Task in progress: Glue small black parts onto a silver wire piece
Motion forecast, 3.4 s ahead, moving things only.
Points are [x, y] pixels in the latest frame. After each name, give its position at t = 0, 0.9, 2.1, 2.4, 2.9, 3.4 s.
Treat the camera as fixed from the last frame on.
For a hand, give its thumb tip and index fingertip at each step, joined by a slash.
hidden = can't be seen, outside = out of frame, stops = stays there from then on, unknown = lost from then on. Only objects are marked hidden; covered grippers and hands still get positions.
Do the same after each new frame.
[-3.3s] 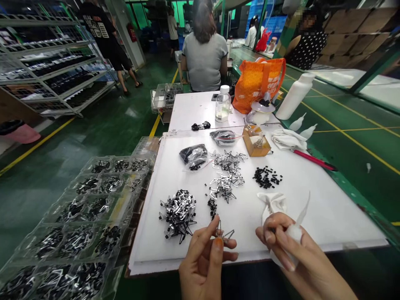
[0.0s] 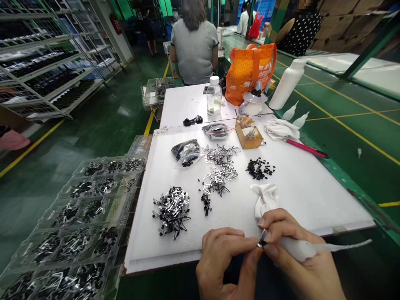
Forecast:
silver wire piece: [262, 239] [264, 238] [256, 244] [251, 252] [236, 233] [238, 234]
small glue bottle with long nozzle: [298, 248] [299, 246] [307, 215] [283, 127] [270, 128] [317, 198]
thin metal needle: hidden hidden hidden hidden [251, 129] [262, 205]
small black part: [263, 244] [264, 243] [250, 235] [242, 236] [228, 223] [230, 223]
left hand: [252, 244]/[258, 248] [253, 244]/[262, 250] [253, 236]/[245, 239] [242, 239]/[236, 242] [230, 225]/[226, 229] [230, 224]/[228, 228]
right hand: [261, 239]/[266, 245] [263, 239]/[270, 237] [299, 188]/[277, 181] [262, 128]/[264, 119] [255, 126]/[254, 127] [290, 183]/[288, 184]

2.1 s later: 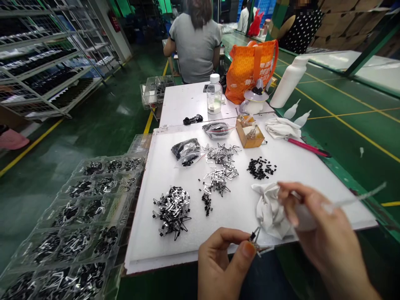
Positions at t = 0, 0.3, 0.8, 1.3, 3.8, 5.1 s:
silver wire piece: [259, 246] [253, 254] [238, 234] [240, 235] [259, 242] [265, 245]
small glue bottle with long nozzle: [311, 216] [285, 126] [272, 127] [322, 199] hidden [301, 238]
thin metal needle: hidden hidden [252, 128] [264, 206] hidden hidden
small black part: [252, 237] [244, 238] [230, 224] [232, 224] [251, 232] hidden
left hand: [256, 238]/[247, 240] [245, 241]/[239, 244] [233, 227]/[227, 229] [232, 225]/[229, 229] [252, 235]/[254, 253] unknown
right hand: [302, 189]/[280, 181] [264, 127]/[265, 118] [256, 125]/[256, 126] [294, 183]/[292, 184] unknown

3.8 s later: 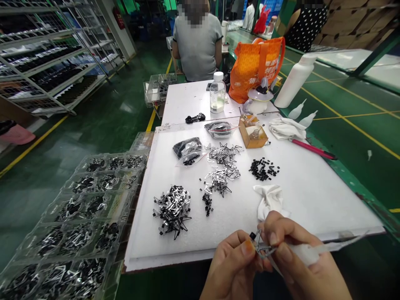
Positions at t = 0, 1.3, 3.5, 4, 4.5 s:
silver wire piece: [261, 247] [267, 249] hidden [247, 235] [251, 238]
small glue bottle with long nozzle: hidden [304, 244] [305, 243] [298, 245] [311, 254]
small black part: [252, 236] hidden hidden [237, 233] [242, 237]
small black part: hidden hidden [293, 234] [287, 228] [280, 236]

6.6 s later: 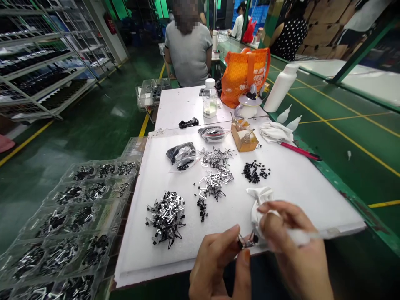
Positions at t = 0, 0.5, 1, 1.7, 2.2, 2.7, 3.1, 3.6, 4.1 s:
silver wire piece: hidden hidden [229, 237] [233, 236] [230, 237] [231, 244] [255, 249] [258, 251] [247, 244]
small glue bottle with long nozzle: [295, 238] [262, 131] [308, 172] [308, 205] [321, 146] [274, 156] [274, 242] [279, 243] [283, 245]
thin metal needle: hidden [245, 130] [252, 150] [274, 210] hidden hidden hidden hidden hidden
small black part: hidden hidden [221, 240] [226, 241] [222, 240] [224, 250] hidden hidden hidden
small black part: hidden hidden [238, 233] [242, 233] [238, 233] [238, 239] [259, 243] [261, 244] [256, 244]
right hand: [266, 214]/[265, 201] [241, 129]/[246, 132] [304, 144]/[290, 159] [304, 177]/[296, 194] [299, 129]/[292, 138] [248, 154]/[245, 149] [258, 256]/[245, 242] [257, 250]/[250, 247] [259, 251]/[248, 226]

